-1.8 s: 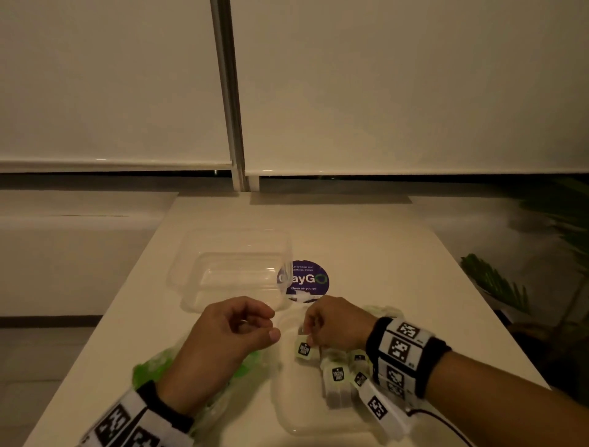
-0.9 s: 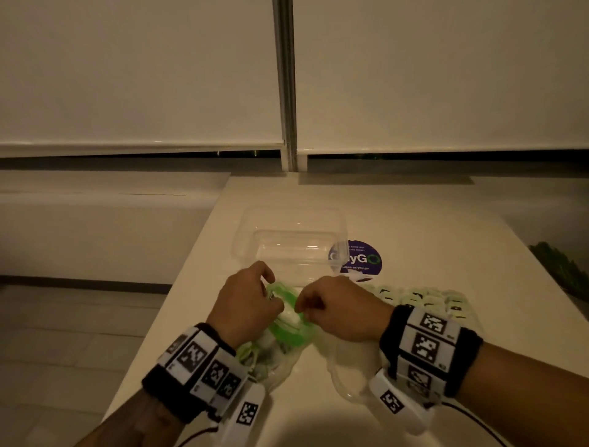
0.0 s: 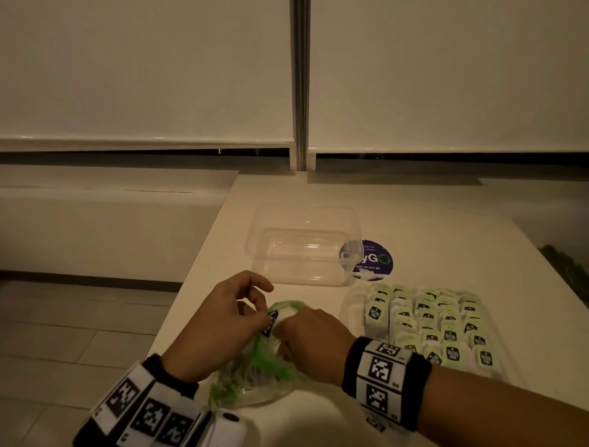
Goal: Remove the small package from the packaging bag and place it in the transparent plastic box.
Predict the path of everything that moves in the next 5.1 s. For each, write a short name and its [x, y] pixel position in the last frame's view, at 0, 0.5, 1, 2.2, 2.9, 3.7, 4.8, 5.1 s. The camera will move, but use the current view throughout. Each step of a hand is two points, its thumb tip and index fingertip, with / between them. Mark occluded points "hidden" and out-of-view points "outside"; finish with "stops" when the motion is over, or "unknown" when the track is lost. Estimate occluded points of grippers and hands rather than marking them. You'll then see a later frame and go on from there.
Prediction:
green and clear plastic packaging bag: [253, 364] [274, 356] [294, 356] [307, 320] stops
white tea bag with green tag: hidden [292, 333] [340, 289] [351, 296] [349, 281] [390, 260] [430, 229] [416, 253]
white tea bag with green tag: hidden hidden [340, 304] [330, 307] [337, 297] [316, 315] [339, 276] [319, 276]
left hand: [263, 317]/[275, 292] [274, 308]/[279, 286] [294, 310]/[292, 291] [357, 310]/[363, 296] [352, 304]/[351, 306] [308, 335]/[306, 337] [376, 276]/[379, 290] [327, 255]/[341, 277]
right hand: [282, 343]/[276, 336] [306, 321]/[294, 327] [358, 280]/[348, 285] [367, 250]/[349, 281] [353, 268]/[341, 260] [400, 246]/[392, 249] [435, 206]/[421, 207] [416, 231]/[404, 231]

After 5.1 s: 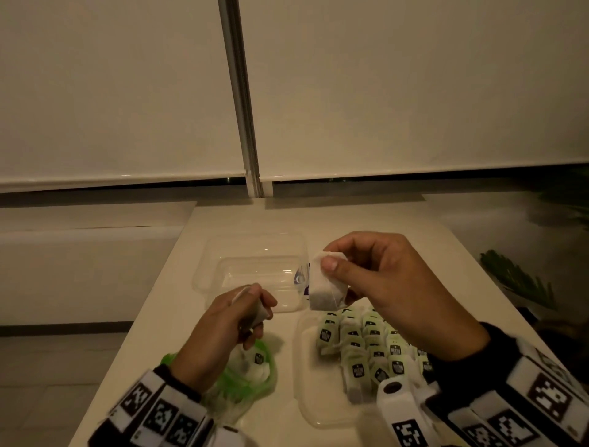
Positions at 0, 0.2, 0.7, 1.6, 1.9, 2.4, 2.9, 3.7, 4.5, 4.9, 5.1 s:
white tea bag with green tag: [327, 282] [324, 290] [331, 281] [380, 250] [379, 256] [366, 273] [371, 265] [355, 339] [324, 327] [324, 358] [326, 349]
left hand: [257, 288]/[276, 307] [263, 302]/[271, 311] [342, 320]/[349, 299] [364, 303]/[375, 317] [359, 380]/[379, 358] [355, 323]/[375, 340] [368, 373]/[380, 379] [321, 321]/[340, 327] [320, 327]/[317, 319] [273, 325]/[275, 329] [276, 327]/[278, 329]
right hand: [326, 261]/[316, 262] [322, 271]/[314, 273] [327, 263]/[323, 262] [374, 239]/[365, 243] [375, 247]/[365, 231] [356, 255]/[347, 255] [364, 244]/[355, 246] [337, 316]/[326, 318] [324, 317]/[318, 316] [326, 347]/[320, 344] [331, 336]/[324, 333]

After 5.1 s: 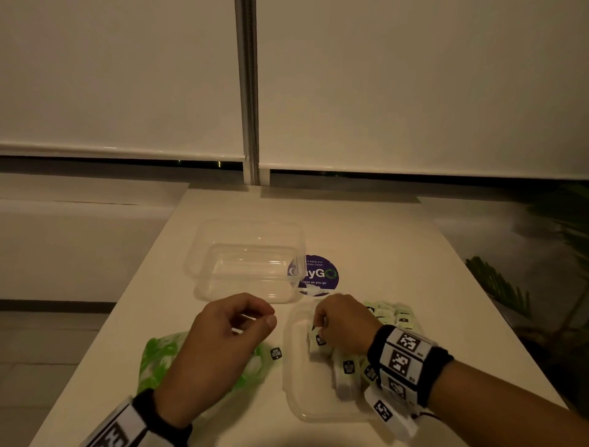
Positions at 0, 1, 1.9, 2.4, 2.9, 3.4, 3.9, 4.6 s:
green and clear plastic packaging bag: [202, 371] [202, 371] [188, 372] [214, 364] stops
white tea bag with green tag: hidden hidden hidden [271, 264] [305, 247] [326, 270] [304, 257] [354, 258]
left hand: [274, 317]/[277, 320] [240, 329]/[232, 295] [207, 323]/[206, 301] [225, 300]/[226, 285] [309, 300]/[313, 286] [337, 270]/[331, 262] [291, 246]/[295, 253] [356, 332]/[359, 332]
right hand: [324, 330]/[317, 327] [268, 337]/[265, 324] [228, 343]/[233, 337] [272, 257]/[279, 262] [312, 247]/[311, 228] [325, 270]/[320, 250] [334, 287]/[318, 310] [355, 232]/[343, 240]

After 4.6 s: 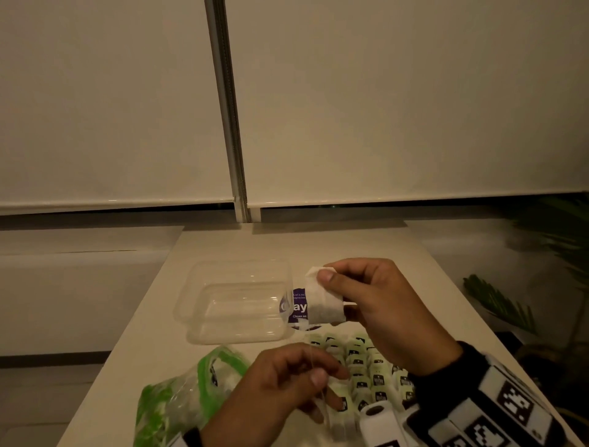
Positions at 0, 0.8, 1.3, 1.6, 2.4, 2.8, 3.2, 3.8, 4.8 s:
white tea bag with green tag: [324, 296] [341, 309] [348, 309] [336, 306] [321, 356] [321, 349] [311, 336] [309, 328] [315, 392]
left hand: [329, 369]/[335, 368] [266, 318]/[265, 299] [300, 378]/[276, 345] [339, 431]/[335, 371] [294, 327]/[308, 318] [304, 344]/[307, 340] [308, 344]/[295, 332] [314, 335]/[305, 322] [310, 392]/[308, 376]
right hand: [322, 271]/[311, 280] [336, 293]/[330, 301] [343, 291]/[335, 299] [336, 285]/[325, 295] [303, 338]/[307, 341] [305, 331]/[304, 335] [309, 321]/[299, 323] [306, 308]/[301, 313] [379, 315]/[371, 316]

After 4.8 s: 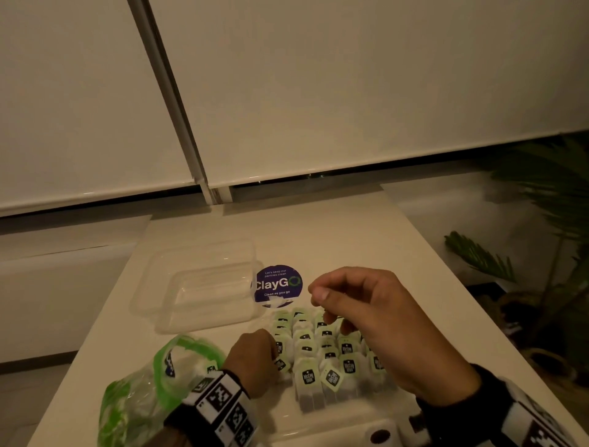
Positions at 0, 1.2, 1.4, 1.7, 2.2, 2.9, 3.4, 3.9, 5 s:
green and clear plastic packaging bag: [156, 392] [156, 392] [147, 418] [120, 432] [144, 427] [156, 413] [161, 401] stops
white tea bag with green tag: hidden hidden hidden hidden hidden [192, 371] [228, 333] [216, 336] [236, 305]
left hand: [278, 368]/[275, 353] [182, 347]/[159, 334] [168, 360]/[159, 345] [141, 371]/[140, 358] [149, 374]/[144, 358] [137, 366]/[129, 355] [215, 386]/[218, 329] [209, 343]/[224, 331] [192, 363]/[194, 346]
right hand: [316, 289]/[308, 292] [230, 326]/[227, 330] [206, 367]/[202, 367] [184, 389]/[210, 385] [159, 375]/[183, 398] [196, 354]/[193, 355] [229, 331]/[231, 324] [248, 304]/[243, 311] [243, 299]/[249, 301]

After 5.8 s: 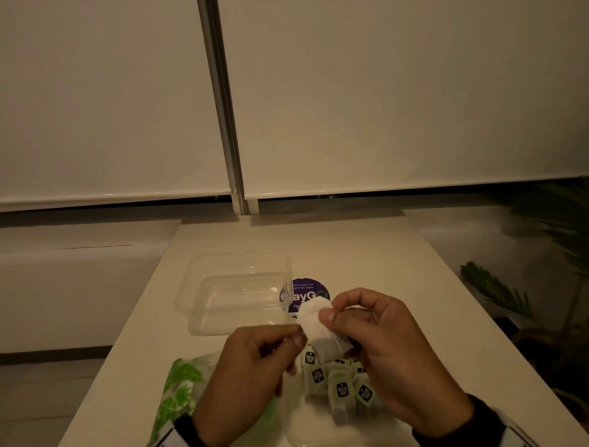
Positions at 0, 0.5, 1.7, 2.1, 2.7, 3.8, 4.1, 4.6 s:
green and clear plastic packaging bag: [198, 396] [198, 396] [198, 396] [198, 396] [227, 407] [211, 410] [216, 408] [262, 364]
white tea bag with green tag: [323, 329] [324, 354] [323, 395] [326, 393] hidden [311, 384] hidden hidden
white tea bag with green tag: hidden hidden hidden hidden hidden [225, 412] [231, 392] [312, 359]
left hand: [303, 336]/[318, 331] [312, 332]/[320, 321] [317, 382]/[323, 378] [322, 372]/[320, 366] [228, 363]/[229, 336] [198, 374]/[211, 351] [201, 369]/[208, 350] [271, 370]/[267, 348]
right hand: [320, 315]/[326, 313] [312, 336]/[310, 329] [393, 332]/[385, 333] [383, 342]/[377, 344] [254, 395]/[256, 384] [230, 401]/[225, 406] [235, 369]/[230, 374] [321, 347]/[313, 353]

